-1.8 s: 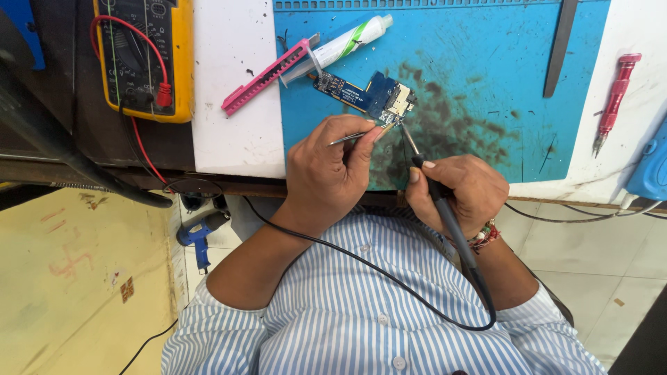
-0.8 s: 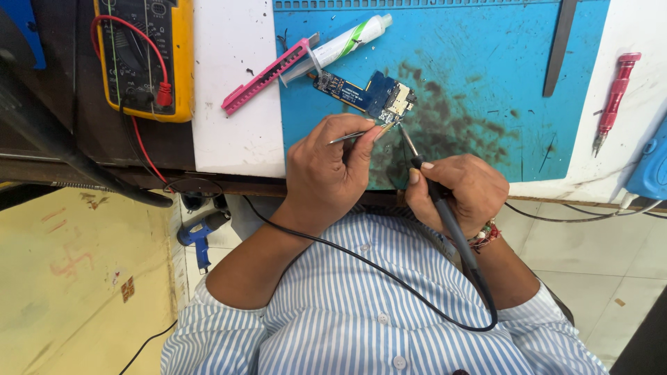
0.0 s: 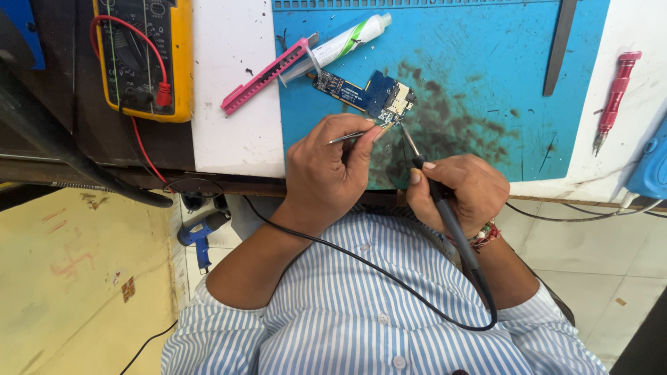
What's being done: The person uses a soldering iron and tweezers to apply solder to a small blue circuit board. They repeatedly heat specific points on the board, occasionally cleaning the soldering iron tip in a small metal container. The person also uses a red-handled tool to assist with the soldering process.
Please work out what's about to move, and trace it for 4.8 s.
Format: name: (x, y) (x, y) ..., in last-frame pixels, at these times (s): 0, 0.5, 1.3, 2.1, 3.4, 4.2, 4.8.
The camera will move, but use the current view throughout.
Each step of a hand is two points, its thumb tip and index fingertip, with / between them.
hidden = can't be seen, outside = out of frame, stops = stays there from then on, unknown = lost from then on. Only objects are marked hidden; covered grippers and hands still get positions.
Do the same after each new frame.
soldering iron: (442, 201) (445, 199) (446, 196) (443, 193) (446, 178) stops
metal tweezers: (360, 133) (322, 113) (376, 122) (302, 135) (360, 134) stops
small blue circuit board: (370, 96) (370, 96) (371, 93) (366, 115) (367, 100) stops
left hand: (378, 131)/(365, 124) (352, 116)/(344, 123) (364, 135)/(356, 122) (320, 114)/(312, 100) (377, 124)/(379, 111) stops
right hand: (416, 168)/(430, 170) (425, 165)/(439, 165) (426, 164)/(439, 163) (418, 161)/(437, 158) (418, 150)/(434, 142) stops

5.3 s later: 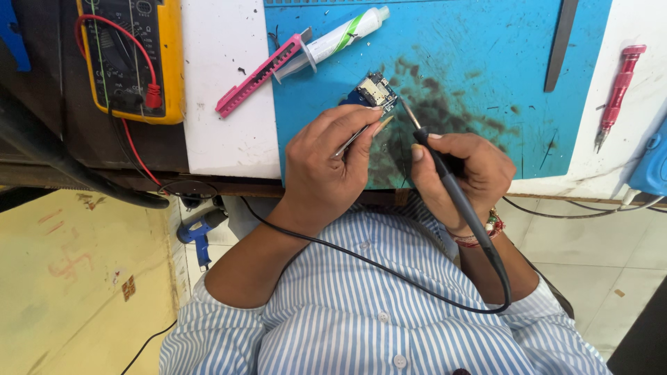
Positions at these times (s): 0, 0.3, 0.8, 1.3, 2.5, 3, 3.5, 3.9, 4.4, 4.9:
soldering iron: (447, 177) (453, 179) (466, 176) (496, 172) (445, 168) (463, 153) (480, 139) (492, 129) (502, 148) (459, 92)
metal tweezers: (356, 134) (358, 130) (394, 163) (490, 144) (422, 138) (296, 88) (317, 88) (311, 89) (320, 88) (317, 90)
small round metal tin: hidden hidden hidden hidden hidden hidden hidden (485, 54) (459, 77) (431, 34)
left hand: (375, 125)/(375, 111) (376, 125)/(375, 110) (411, 167)/(402, 141) (391, 131)/(372, 79) (424, 156)/(419, 126) (319, 87)/(304, 73) (334, 89)/(320, 76) (330, 92)/(318, 79) (339, 86)/(323, 77) (342, 87)/(332, 67)
right hand: (420, 148)/(436, 141) (427, 146)/(444, 141) (424, 162)/(453, 144) (455, 146)/(495, 132) (422, 141)/(442, 123) (570, 13)/(576, 3) (534, 24)/(544, 20) (467, 104)/(479, 111) (457, 118)/(505, 104) (416, 76)/(474, 30)

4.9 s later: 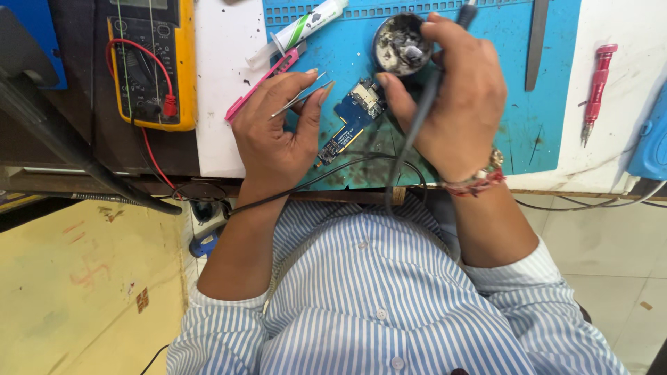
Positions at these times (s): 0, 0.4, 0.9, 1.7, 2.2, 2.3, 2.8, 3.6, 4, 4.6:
soldering iron: (430, 94) (426, 91) (426, 90) (425, 89) (425, 91) (427, 92) (466, 156) (421, 191) stops
metal tweezers: (300, 97) (312, 54) (359, 34) (353, 13) (334, 18) (335, 21) (329, 100) (340, 115) stops
left hand: (323, 93)/(312, 76) (342, 59)/(332, 38) (377, 36)/(374, 25) (372, 20)/(367, 19) (365, 19)/(360, 21) (365, 22)/(358, 23) (360, 95)/(352, 86) (366, 110)/(361, 106) stops
right hand: (392, 82)/(436, 37) (392, 83)/(426, 41) (393, 81)/(425, 41) (392, 84)/(424, 43) (391, 86)/(424, 43) (394, 86)/(427, 43) (447, 130)/(453, 89) (398, 166)/(406, 156) stops

